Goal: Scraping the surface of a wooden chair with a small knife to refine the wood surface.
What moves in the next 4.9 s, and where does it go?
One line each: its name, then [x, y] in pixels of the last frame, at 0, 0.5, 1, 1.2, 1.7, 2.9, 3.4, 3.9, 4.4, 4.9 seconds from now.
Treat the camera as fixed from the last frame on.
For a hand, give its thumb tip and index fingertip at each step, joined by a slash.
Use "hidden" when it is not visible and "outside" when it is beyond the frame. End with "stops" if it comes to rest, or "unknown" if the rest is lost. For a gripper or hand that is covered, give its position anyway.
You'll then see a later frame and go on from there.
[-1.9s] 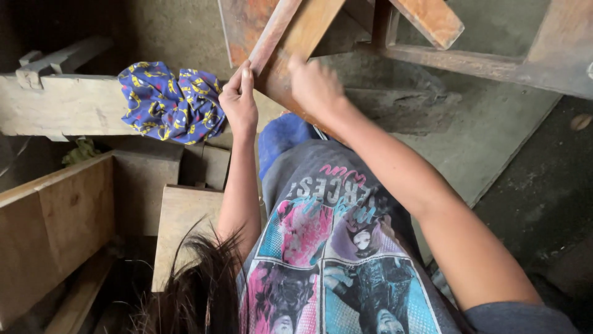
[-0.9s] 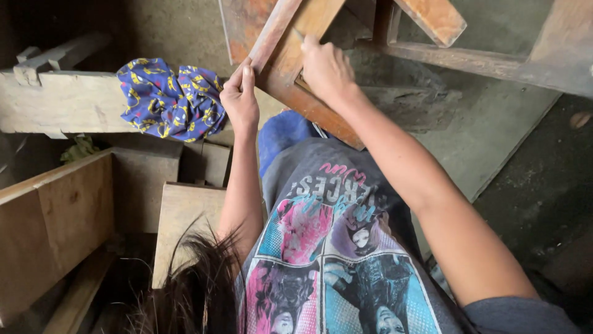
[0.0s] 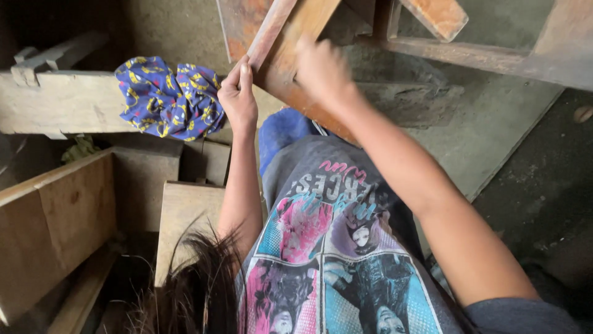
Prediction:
small knife with a pale wooden handle: [300, 39] [283, 58] [299, 41] [281, 68] [295, 43] [295, 49] [277, 71] [290, 45] [275, 73] [263, 92]
right hand: [305, 61]/[304, 59] [301, 67]/[299, 62] [303, 67]/[302, 62] [300, 75]/[298, 69] [304, 61]/[307, 60] [304, 71]/[303, 69] [292, 78]/[292, 74] [297, 64]/[301, 61] [292, 78]/[292, 77] [282, 101]/[278, 98]

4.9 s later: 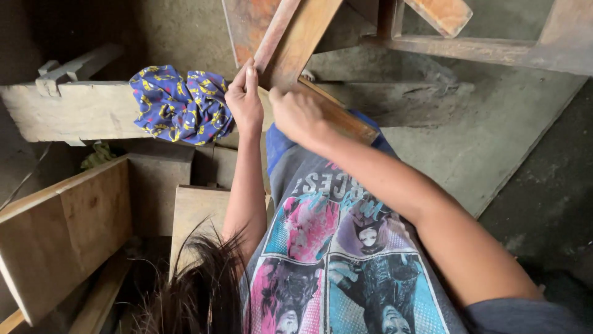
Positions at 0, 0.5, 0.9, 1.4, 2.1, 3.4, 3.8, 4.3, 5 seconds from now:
small knife with a pale wooden handle: [268, 92] [359, 87] [390, 89] [353, 90] [322, 79] [403, 95] [338, 66] [301, 64] [335, 69]
left hand: [250, 68]/[252, 60] [338, 54]/[324, 23] [318, 65]/[297, 38] [268, 118]/[264, 112] [255, 74]/[251, 67] unknown
right hand: [286, 100]/[283, 97] [361, 48]/[354, 56] [403, 51]/[387, 54] [337, 70]/[333, 73] [313, 78]/[289, 65] [421, 63]/[407, 71] [335, 54]/[328, 54] [320, 86]/[315, 65] [360, 87]/[361, 111]

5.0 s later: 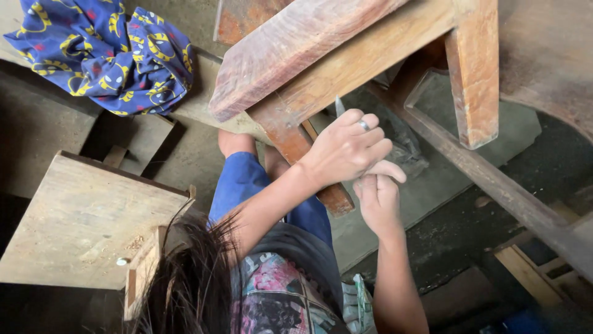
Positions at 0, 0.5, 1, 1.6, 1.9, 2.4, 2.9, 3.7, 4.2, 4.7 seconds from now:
small knife with a pale wooden handle: [357, 144] [340, 137] [326, 150] [320, 143] [344, 130] [316, 141] [315, 135] [315, 141] [321, 142] [345, 129]
left hand: [399, 176]/[373, 154] [379, 153]/[359, 160] [364, 163]/[345, 168] [366, 147]/[346, 159] [398, 146]/[368, 150] [362, 150]/[343, 163] [363, 142]/[347, 158] [361, 139]/[347, 156] [356, 144]/[343, 157] [382, 141]/[362, 149]
right hand: [370, 170]/[357, 195] [358, 177]/[354, 185] [353, 172]/[350, 185] [346, 171]/[344, 178] [359, 165]/[352, 176] [342, 175]/[347, 185] [347, 173]/[346, 181] [347, 174]/[344, 182] [347, 170]/[346, 183] [354, 172]/[350, 183]

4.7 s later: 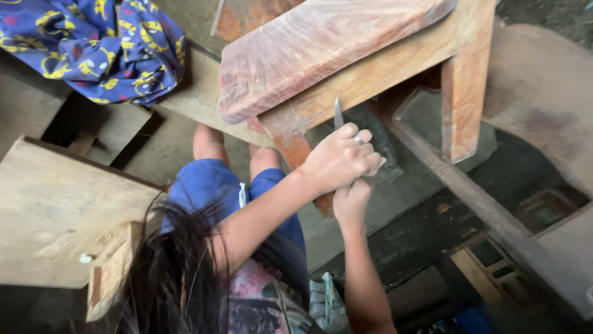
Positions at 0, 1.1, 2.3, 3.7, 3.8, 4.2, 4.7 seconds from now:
small knife with a pale wooden handle: [343, 144] [340, 143] [348, 155] [340, 167] [338, 167] [344, 163] [332, 172]
left hand: [382, 160]/[362, 166] [386, 164]/[360, 167] [397, 190]/[366, 172] [399, 180]/[364, 178] [399, 180]/[363, 179] [402, 179]/[366, 177] [389, 183]/[358, 180]
right hand: [345, 183]/[340, 193] [350, 176]/[345, 190] [360, 192]/[362, 188] [380, 207]/[358, 202] [380, 205]/[359, 204] [375, 203]/[364, 207] [371, 207]/[360, 207]

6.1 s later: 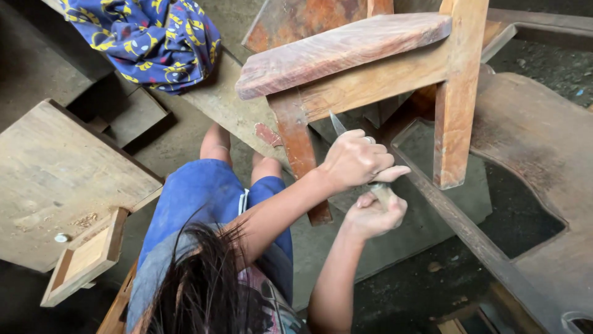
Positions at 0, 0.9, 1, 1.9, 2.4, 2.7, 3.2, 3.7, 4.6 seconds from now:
small knife with a pale wooden handle: [361, 158] [332, 240] [339, 212] [337, 187] [324, 167] [324, 166] [324, 168] [342, 186] [339, 174]
left hand: [405, 170]/[374, 169] [347, 239]/[339, 233] [339, 203]/[338, 181] [307, 174]/[306, 169] [316, 149]/[306, 155] [318, 150]/[309, 157] [320, 149]/[307, 157] [306, 153]/[307, 68] [329, 147]/[330, 73]
right hand: [392, 200]/[384, 198] [314, 249]/[315, 252] [333, 231]/[327, 218] [335, 201]/[337, 175] [330, 197]/[329, 173] [329, 193]/[329, 171] [330, 198]/[328, 174] [337, 197]/[350, 173] [327, 188]/[336, 167]

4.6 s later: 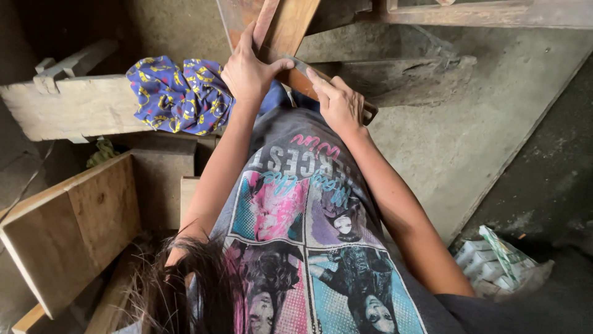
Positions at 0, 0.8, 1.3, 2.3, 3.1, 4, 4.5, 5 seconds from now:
small knife with a pale wooden handle: [317, 74] [314, 75] [311, 80] [343, 39] [340, 51] [330, 70] [324, 74] [315, 72]
left hand: [295, 65]/[255, 25] [291, 61]/[253, 23] [293, 68]/[253, 23] [307, 63]/[279, 83] [306, 61]/[268, 74] [302, 68]/[263, 75] stops
right hand: [319, 89]/[310, 72] [316, 89]/[309, 72] [314, 90]/[310, 71] [340, 45]/[323, 40] [339, 57]/[322, 49] [333, 75]/[321, 63] [328, 83]/[320, 66] [324, 81]/[315, 65]

